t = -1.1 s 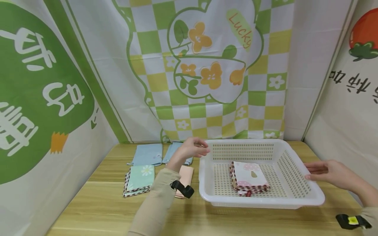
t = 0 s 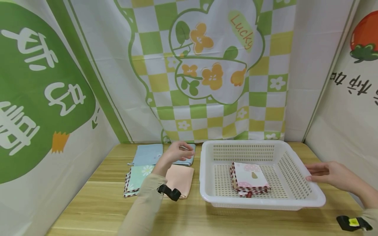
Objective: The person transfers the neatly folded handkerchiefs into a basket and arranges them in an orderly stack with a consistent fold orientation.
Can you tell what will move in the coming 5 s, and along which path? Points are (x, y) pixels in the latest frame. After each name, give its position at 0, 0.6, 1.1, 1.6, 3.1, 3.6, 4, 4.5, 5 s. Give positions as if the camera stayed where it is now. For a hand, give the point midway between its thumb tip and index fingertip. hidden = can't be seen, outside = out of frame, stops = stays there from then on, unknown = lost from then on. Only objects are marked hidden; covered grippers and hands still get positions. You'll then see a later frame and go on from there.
left hand: (189, 150) (182, 154) (173, 157) (167, 159) (145, 166) (138, 168) (134, 169) (129, 170) (125, 169)

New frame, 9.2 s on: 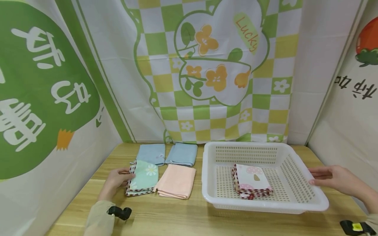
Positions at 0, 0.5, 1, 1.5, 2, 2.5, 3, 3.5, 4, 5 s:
mint green daisy handkerchief with checkered trim: (143, 177) (143, 176) (141, 175) (139, 174) (138, 173) (139, 170) (141, 167) (145, 165) (148, 163) (158, 156)
left hand: (130, 172) (130, 170) (129, 168) (128, 167) (127, 165) (128, 162) (129, 159) (132, 157) (136, 155) (144, 149)

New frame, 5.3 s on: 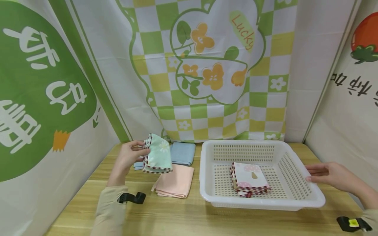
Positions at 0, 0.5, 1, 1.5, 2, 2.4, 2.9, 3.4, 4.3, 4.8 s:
mint green daisy handkerchief with checkered trim: (158, 154) (162, 153) (167, 151) (172, 150) (176, 149) (179, 147) (184, 146) (189, 145) (199, 146) (203, 147)
left hand: (144, 147) (149, 146) (153, 145) (159, 143) (163, 142) (166, 140) (171, 139) (176, 138) (185, 138) (190, 139)

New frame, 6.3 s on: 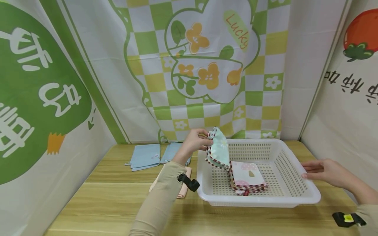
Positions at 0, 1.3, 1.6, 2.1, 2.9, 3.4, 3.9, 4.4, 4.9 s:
mint green daisy handkerchief with checkered trim: (219, 149) (231, 152) (234, 153) (240, 157) (246, 159) (250, 161) (253, 163) (252, 168) (251, 169)
left hand: (206, 140) (218, 142) (221, 144) (226, 146) (233, 148) (235, 150) (238, 153) (237, 158) (234, 158)

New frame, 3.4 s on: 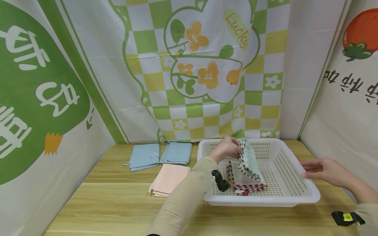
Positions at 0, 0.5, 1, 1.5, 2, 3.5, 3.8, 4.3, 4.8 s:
mint green daisy handkerchief with checkered trim: (249, 161) (253, 163) (251, 168) (251, 169) (250, 169) (245, 171) stops
left hand: (235, 149) (238, 153) (237, 158) (234, 158) (235, 159) (227, 150) (225, 148) (221, 146) (217, 144)

